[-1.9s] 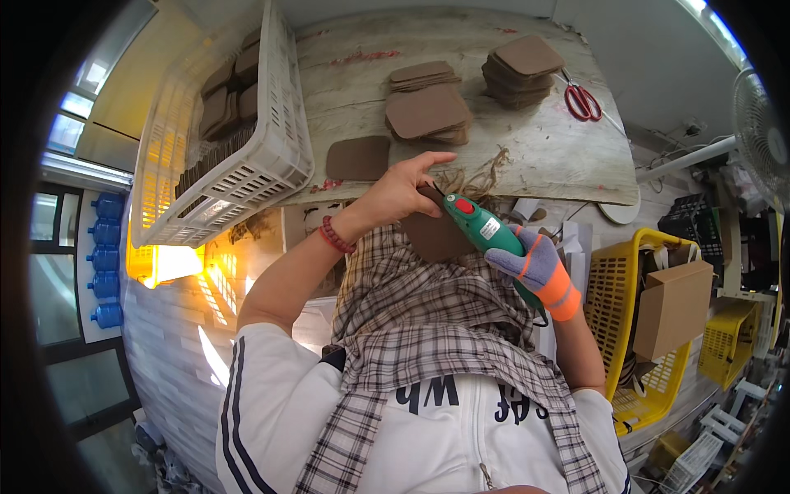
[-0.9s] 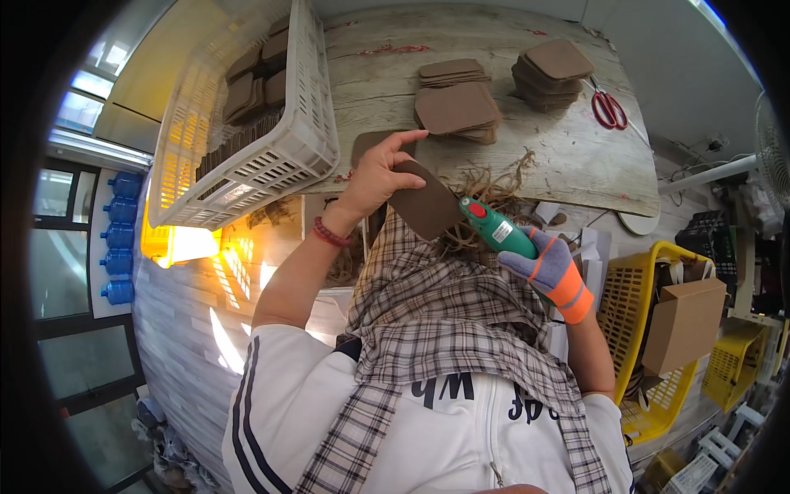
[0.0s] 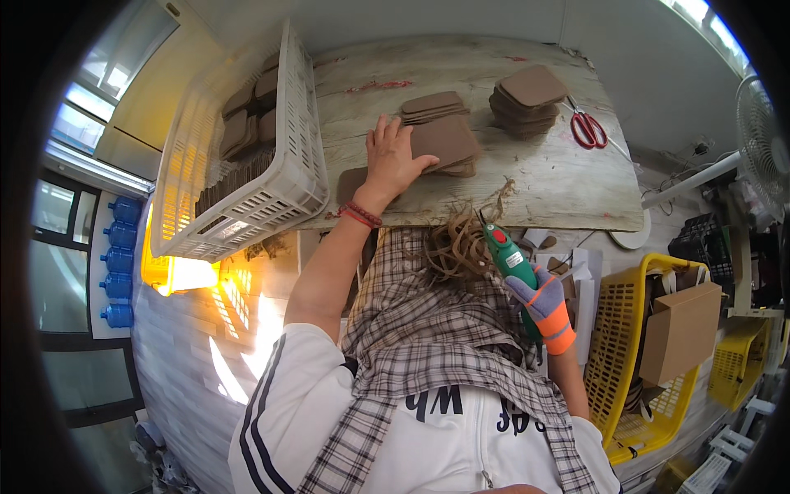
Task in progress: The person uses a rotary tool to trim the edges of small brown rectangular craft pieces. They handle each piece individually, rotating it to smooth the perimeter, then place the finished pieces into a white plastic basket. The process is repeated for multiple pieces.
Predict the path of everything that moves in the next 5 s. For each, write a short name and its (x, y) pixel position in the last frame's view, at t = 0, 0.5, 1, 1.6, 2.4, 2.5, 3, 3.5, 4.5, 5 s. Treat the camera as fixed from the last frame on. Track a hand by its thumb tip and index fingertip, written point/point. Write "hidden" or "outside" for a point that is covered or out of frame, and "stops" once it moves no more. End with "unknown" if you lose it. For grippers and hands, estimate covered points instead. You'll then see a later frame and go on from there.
green electric trimming tool: (509, 257) (516, 244) (533, 233) (557, 230) (525, 249) (524, 251) (511, 264) (487, 250) (518, 254) (527, 229)
brown rounded rectangular piece: (441, 142) (440, 131) (482, 150) (502, 192) (463, 229) (453, 224) (443, 235) (419, 241) (367, 190) (367, 190)
brown rounded rectangular piece: hidden hidden (434, 144) (434, 144) (434, 144) (434, 144) (434, 144) (434, 144) (434, 138) (462, 131)
left hand: (432, 159)/(408, 129) (435, 146)/(419, 137) (483, 165)/(474, 146) (493, 208)/(491, 184) (447, 227)/(454, 208) (439, 216)/(437, 199) (442, 218)/(441, 205) (417, 221)/(420, 205) (415, 146)/(410, 123) (463, 149)/(452, 133)
right hand: (507, 280)/(514, 273) (512, 268)/(517, 260) (526, 257)/(531, 247) (550, 256)/(552, 250) (525, 278)/(530, 266) (526, 279)/(529, 269) (512, 291)/(517, 282) (491, 276)/(494, 264) (517, 277)/(521, 273) (519, 254)/(525, 245)

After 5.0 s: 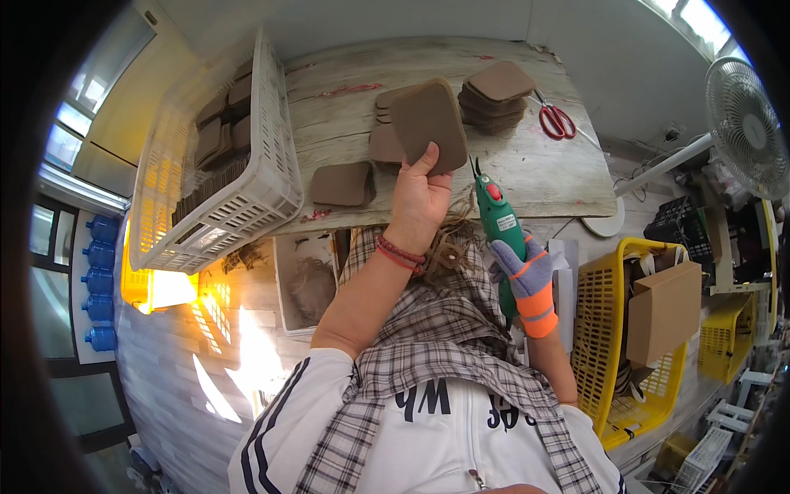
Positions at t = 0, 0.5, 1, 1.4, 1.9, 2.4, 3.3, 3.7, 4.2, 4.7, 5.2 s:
green electric trimming tool: (500, 219) (519, 213) (530, 220) (503, 239) (495, 247) (487, 259) (456, 250) (477, 248) (486, 251) (491, 241) (495, 215)
brown rounded rectangular piece: (430, 126) (466, 152) (460, 177) (435, 212) (406, 217) (399, 226) (407, 263) (334, 188) (344, 190) stops
brown rounded rectangular piece: (385, 143) (385, 143) (385, 143) (385, 143) (385, 143) (385, 143) (385, 143) (385, 143) (408, 141) (396, 130) (415, 131)
left hand: (432, 144)/(421, 131) (467, 170)/(460, 154) (448, 193)/(447, 171) (422, 216)/(429, 191) (398, 206)/(395, 191) (395, 208)/(396, 194) (407, 244)/(415, 231) (325, 180)/(319, 154) (389, 155)/(390, 118) (389, 142)/(378, 123) (423, 144)/(415, 129)
right hand: (493, 243)/(498, 235) (510, 238)/(513, 230) (527, 247)/(528, 240) (506, 267)/(510, 254) (500, 273)/(504, 265) (492, 286)/(495, 274) (463, 277)/(467, 263) (482, 272)/(486, 264) (490, 276)/(493, 270) (491, 263)/(494, 258) (490, 239)/(495, 231)

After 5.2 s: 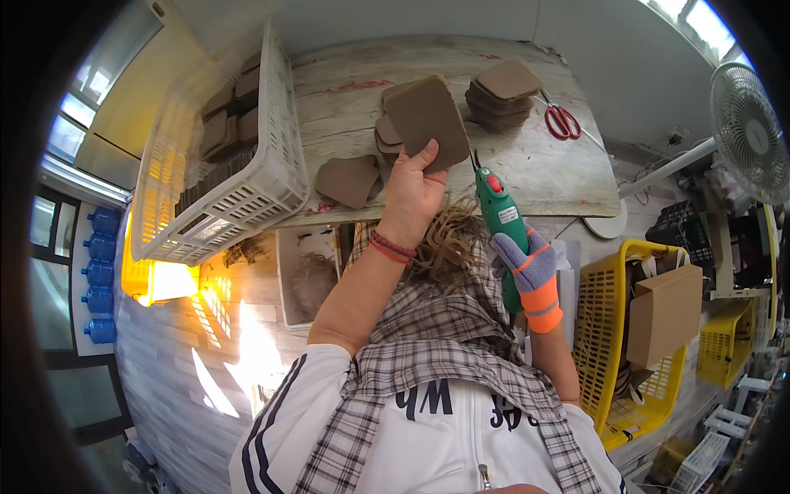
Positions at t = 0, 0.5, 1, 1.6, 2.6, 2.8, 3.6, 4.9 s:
green electric trimming tool: (501, 212) (521, 205) (528, 227) (504, 235) (487, 254) (478, 250) (491, 243) (533, 206)
brown rounded rectangular piece: (428, 123) (467, 163) (451, 178) (442, 222) (428, 235) (428, 250) hidden (347, 176)
brown rounded rectangular piece: hidden (410, 123) (410, 123) (410, 123) (410, 123) (410, 123) (408, 124) (482, 165)
left hand: (431, 140)/(422, 124) (468, 180)/(467, 159) (438, 193)/(445, 169) (427, 228)/(441, 208) (429, 223)/(428, 213) (430, 238)/(431, 227) (394, 135)/(381, 111) (476, 180)/(475, 161)
right hand: (496, 236)/(500, 229) (513, 228)/(516, 227) (527, 253)/(528, 246) (506, 262)/(509, 253) (492, 278)/(496, 271) (483, 274)/(488, 267) (495, 265)/(497, 260) (525, 230)/(527, 226)

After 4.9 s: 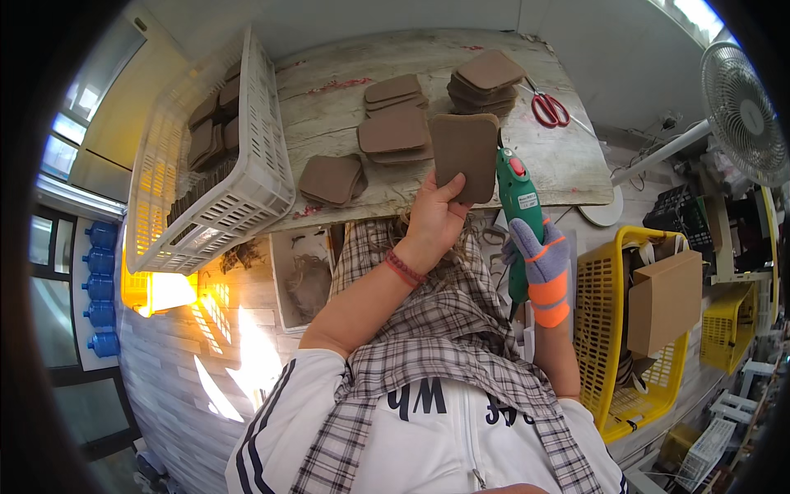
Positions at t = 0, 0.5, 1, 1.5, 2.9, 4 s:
green electric trimming tool: (520, 198) (512, 232) (491, 235) (490, 249) (458, 244) (486, 218)
brown rounded rectangular piece: (465, 158) (431, 180) (430, 223) (404, 221) (329, 186) (322, 180)
left hand: (460, 174)/(458, 155) (416, 188)/(420, 173) (414, 228)/(421, 213) (392, 212)/(391, 200) (321, 180)/(320, 152) (387, 132)/(378, 121)
right hand: (512, 223)/(514, 218) (512, 259)/(515, 248) (493, 261)/(496, 252) (495, 274)/(496, 269) (465, 268)/(469, 257) (485, 242)/(489, 235)

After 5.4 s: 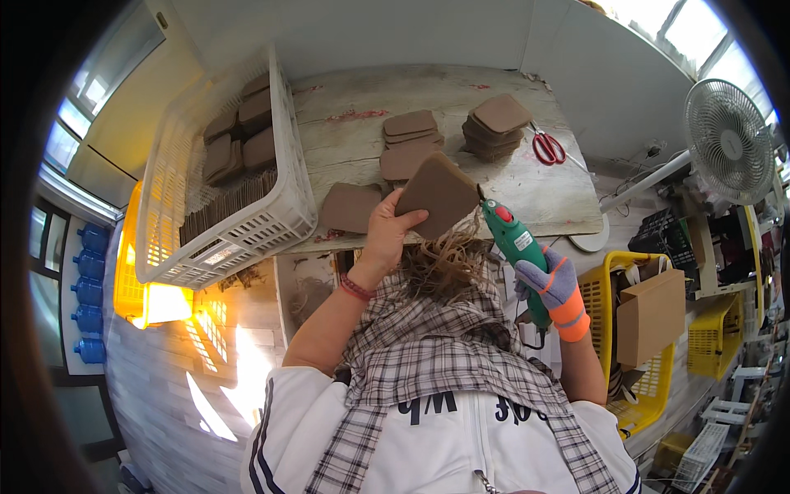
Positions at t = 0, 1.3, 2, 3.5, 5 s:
green electric trimming tool: (513, 238) (478, 263) (463, 261) (500, 220) (507, 245)
brown rounded rectangular piece: (437, 196) (403, 242) (417, 269) (361, 205) (361, 205)
brown rounded rectangular piece: (406, 162) (406, 162) (406, 162) (428, 136) (445, 222)
left hand: (427, 213)/(425, 188) (394, 231)/(391, 219) (412, 257)/(415, 245) (428, 149)/(419, 137) (435, 229)/(441, 208)
right hand: (516, 265)/(517, 256) (487, 286)/(489, 277) (470, 283)/(472, 272) (499, 240)/(501, 239) (509, 270)/(512, 257)

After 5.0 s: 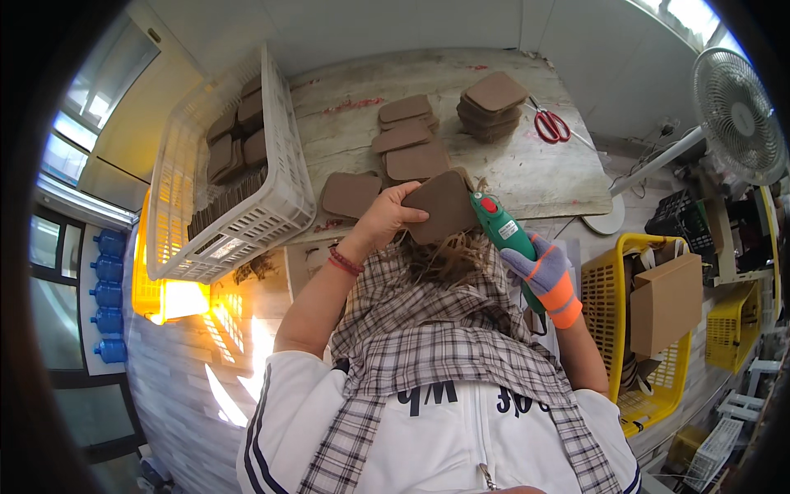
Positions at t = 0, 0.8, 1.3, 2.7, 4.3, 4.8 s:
green electric trimming tool: (501, 228) (488, 246) (472, 243) (496, 226) (513, 239) (495, 238)
brown rounded rectangular piece: (439, 206) (409, 219) (416, 242) (351, 201) stops
brown rounded rectangular piece: (401, 137) (401, 137) (401, 137) (388, 123) (440, 194) (427, 227)
left hand: (427, 214)/(434, 192) (406, 204)/(404, 195) (420, 228)/(420, 217) (378, 136)/(376, 130) (424, 204)/(433, 180) (414, 229)/(421, 210)
right hand: (502, 255)/(508, 241) (495, 268)/(497, 261) (479, 266)/(483, 256) (495, 244)/(499, 241) (514, 264)/(519, 250) (501, 265)/(503, 256)

